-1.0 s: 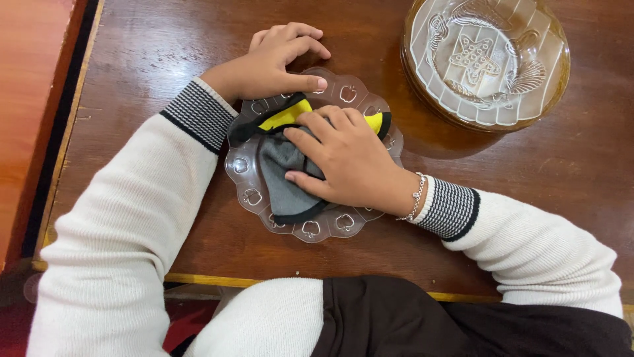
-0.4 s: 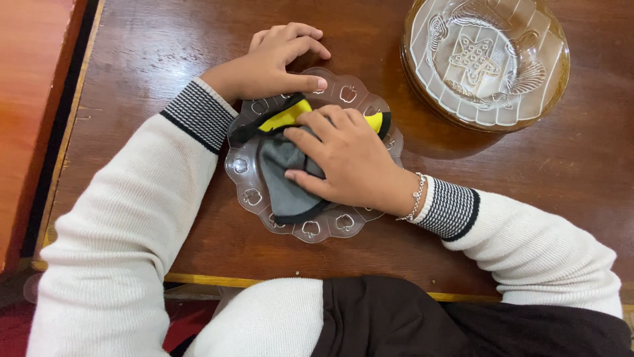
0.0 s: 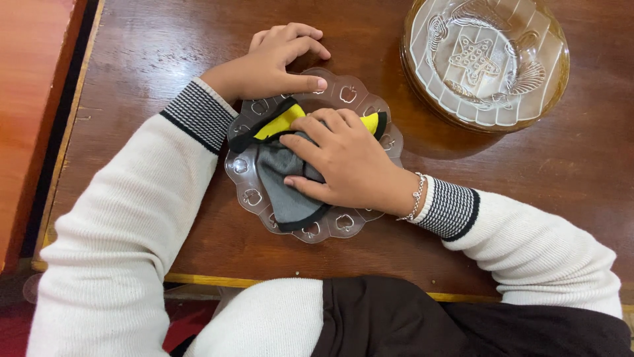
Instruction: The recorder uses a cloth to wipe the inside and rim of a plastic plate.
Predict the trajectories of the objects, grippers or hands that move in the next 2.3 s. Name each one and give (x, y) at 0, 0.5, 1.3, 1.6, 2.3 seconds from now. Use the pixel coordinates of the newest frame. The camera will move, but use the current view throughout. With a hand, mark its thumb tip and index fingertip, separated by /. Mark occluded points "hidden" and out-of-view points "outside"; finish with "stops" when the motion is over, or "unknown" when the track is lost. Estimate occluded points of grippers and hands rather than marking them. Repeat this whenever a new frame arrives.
gray and yellow cloth: (299, 161) (297, 170) (299, 162) (297, 165) (294, 176)
left hand: (323, 84)/(327, 62) (324, 84)/(327, 61) (324, 84)/(328, 61) (324, 84)/(329, 61) (319, 69)/(320, 47)
right hand: (284, 181)/(284, 141) (284, 190)/(279, 149) (285, 183)/(283, 143) (285, 186)/(281, 146) (285, 197)/(277, 157)

